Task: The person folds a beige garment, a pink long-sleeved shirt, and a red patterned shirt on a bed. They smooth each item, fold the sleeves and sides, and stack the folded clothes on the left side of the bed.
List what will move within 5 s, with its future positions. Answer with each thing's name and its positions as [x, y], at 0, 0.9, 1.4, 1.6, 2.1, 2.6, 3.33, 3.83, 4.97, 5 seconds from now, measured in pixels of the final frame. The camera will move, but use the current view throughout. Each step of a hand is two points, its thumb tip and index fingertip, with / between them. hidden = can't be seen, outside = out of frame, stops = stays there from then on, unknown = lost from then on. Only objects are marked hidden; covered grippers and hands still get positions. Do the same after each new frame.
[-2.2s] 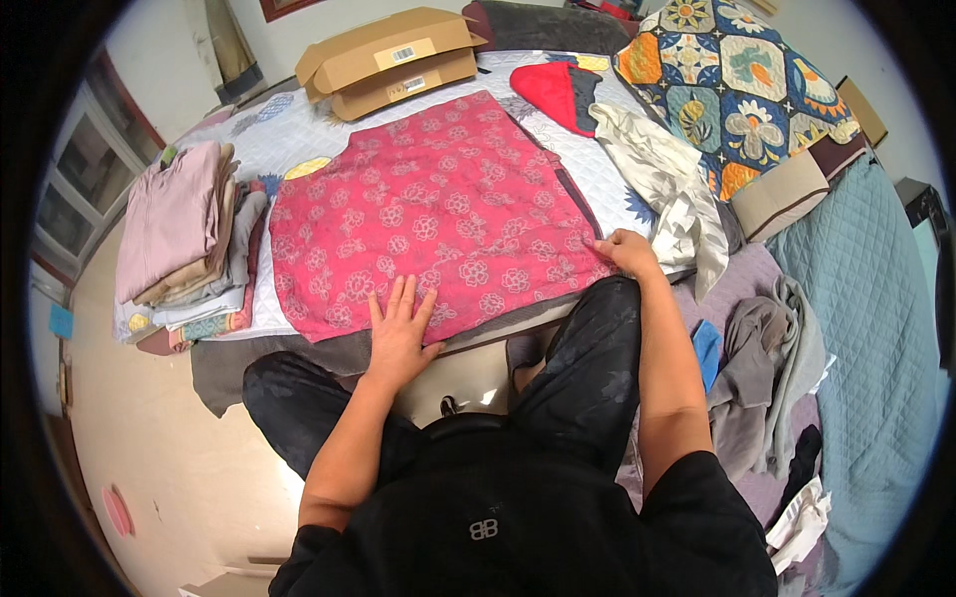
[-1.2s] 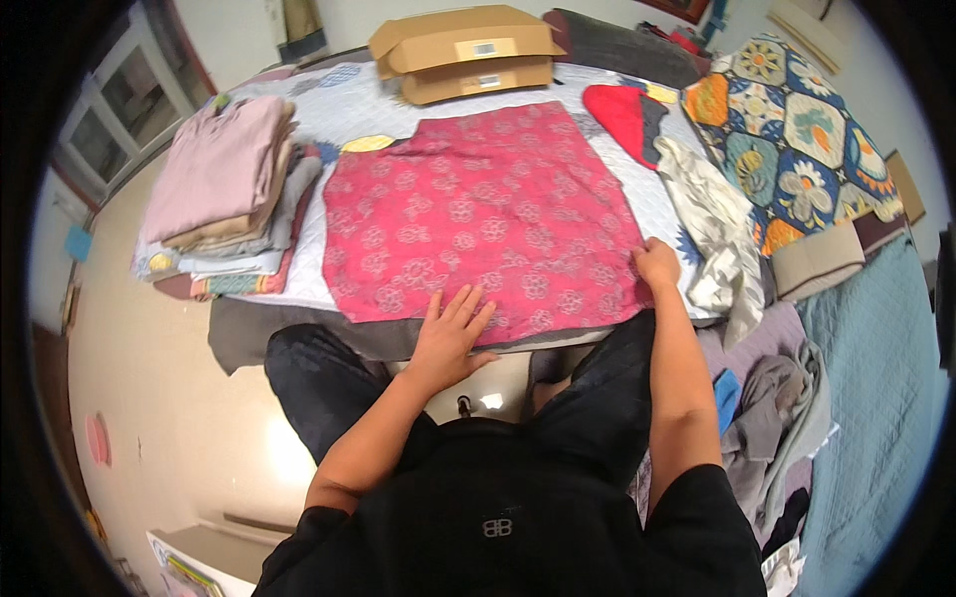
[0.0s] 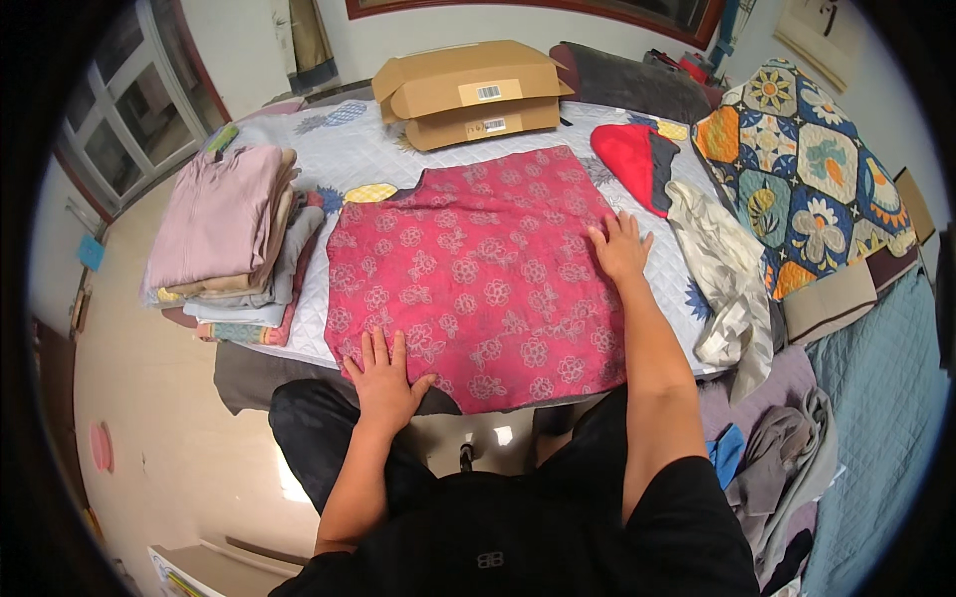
red floral sleeveless shirt: [478, 276] [455, 273] [456, 274] [450, 271] [474, 273] [490, 277] [503, 251] [471, 248] [491, 249] [492, 248]
left hand: [431, 377]/[396, 333] [443, 390]/[411, 340] [441, 400]/[413, 344] [439, 401]/[410, 342] [460, 415]/[469, 349] [473, 401]/[484, 376] [465, 293]/[446, 307] [476, 291]/[464, 284] [353, 330]/[355, 325] [356, 329]/[356, 322]
right hand: [589, 234]/[607, 215] [450, 174]/[450, 168] [445, 163]/[450, 157] [436, 190]/[441, 167] [563, 338]/[568, 307] [634, 370]/[615, 328] [632, 269]/[630, 271] [635, 275]/[634, 260] [635, 268]/[642, 246] [637, 268]/[646, 247]

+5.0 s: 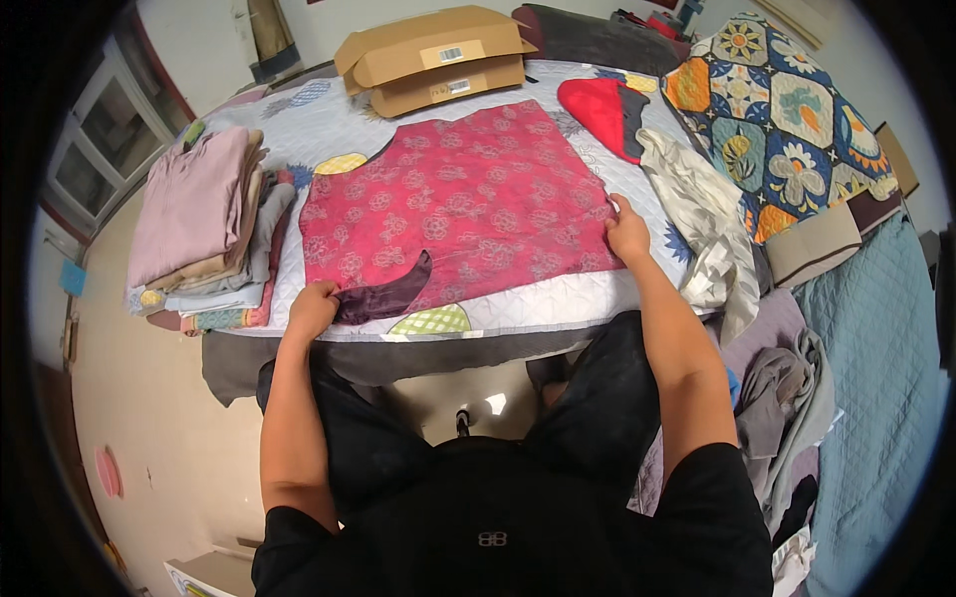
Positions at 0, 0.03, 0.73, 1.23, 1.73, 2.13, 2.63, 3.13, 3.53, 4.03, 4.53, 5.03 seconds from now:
red floral sleeveless shirt: [466, 206] [467, 205] [469, 202] [468, 208] [477, 210] [482, 224] [474, 232] [465, 229] [462, 226] [437, 238] [434, 229] [438, 230]
left hand: [335, 301]/[337, 297] [337, 300]/[337, 293] [481, 285]/[470, 245] [460, 146]/[447, 138] [463, 126]/[460, 125] [498, 171]/[512, 159] [484, 191]/[504, 177] [437, 208]/[437, 183] [369, 271]/[353, 237] [366, 308]/[345, 279] [367, 290]/[349, 273] [348, 293]/[324, 276]
right hand: [614, 217]/[619, 195] [616, 216]/[623, 195] [563, 243]/[583, 214] [512, 262]/[517, 214] [510, 269]/[507, 229] [515, 271]/[510, 232] [518, 267]/[513, 232] [523, 270]/[516, 234] [519, 257]/[519, 215] [436, 217]/[447, 177] [446, 225]/[459, 196] [477, 278]/[488, 242]

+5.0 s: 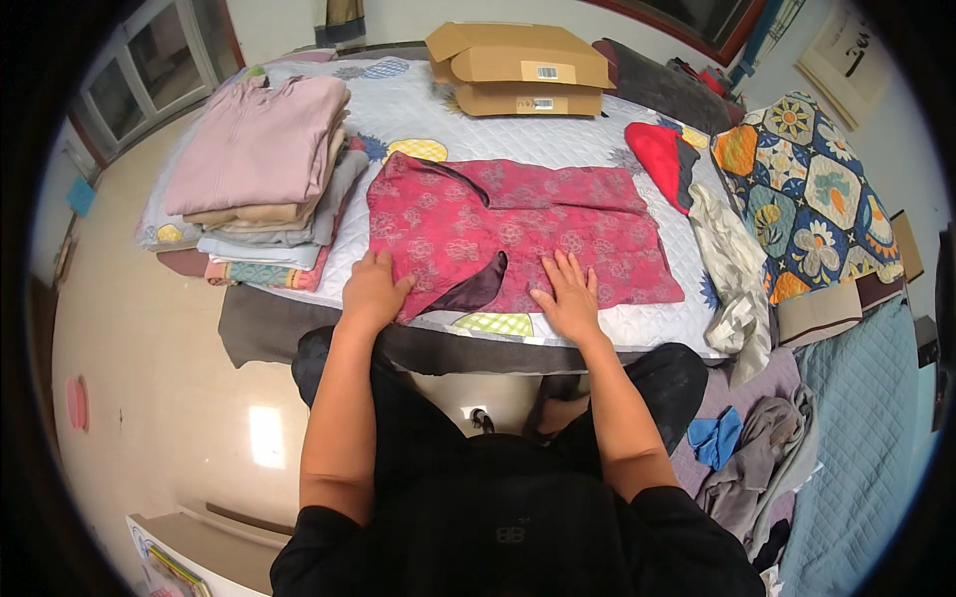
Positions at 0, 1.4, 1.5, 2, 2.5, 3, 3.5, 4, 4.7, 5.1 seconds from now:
red floral sleeveless shirt: [512, 236] [529, 240] [535, 238] [576, 236] [543, 236] [478, 232] [488, 236] [475, 232] [519, 217] [524, 229]
left hand: [410, 277]/[386, 255] [389, 253]/[372, 228] [395, 253]/[380, 225] [578, 242]/[569, 208] [637, 213]/[612, 195] [497, 198]/[520, 192] [424, 249]/[400, 228] [365, 264]/[374, 255] [401, 251]/[400, 242] [525, 315]/[517, 265]
right hand: [537, 289]/[551, 257] [676, 309]/[671, 303] [685, 324]/[664, 308] [669, 276]/[660, 250] [661, 224]/[636, 202] [524, 222]/[533, 191] [513, 239]/[527, 205] [472, 273]/[495, 224] [558, 235]/[559, 229] [582, 294]/[586, 271]

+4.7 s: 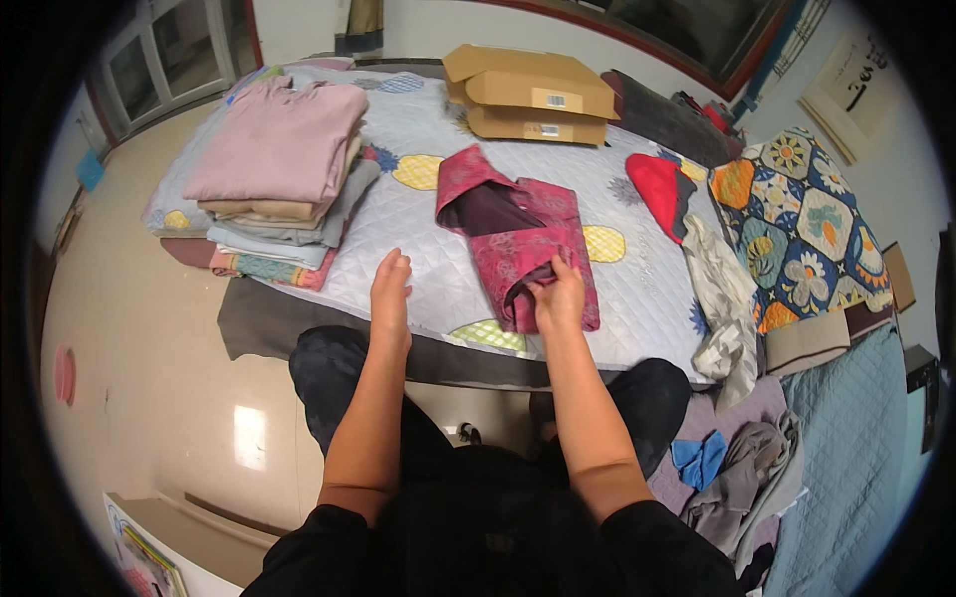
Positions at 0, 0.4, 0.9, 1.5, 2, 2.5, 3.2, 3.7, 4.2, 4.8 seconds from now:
red floral sleeveless shirt: [518, 236] [522, 247] [513, 245] [537, 251] [531, 249] [540, 249] [537, 249] [531, 251] [538, 249] [543, 257]
left hand: [404, 259]/[403, 251] [518, 330]/[513, 281] [518, 349]/[530, 302] [520, 356]/[542, 308] [521, 355]/[542, 309] [523, 351]/[536, 302] [511, 364]/[538, 314] [505, 371]/[539, 319] unknown
right hand: [554, 255]/[555, 249] [573, 313]/[579, 291] [522, 209]/[529, 191] [583, 214]/[579, 206] [571, 271]/[589, 259] [597, 296]/[596, 283] [553, 228]/[568, 207] [534, 221]/[554, 197] [509, 256]/[525, 221] [624, 305]/[613, 301]

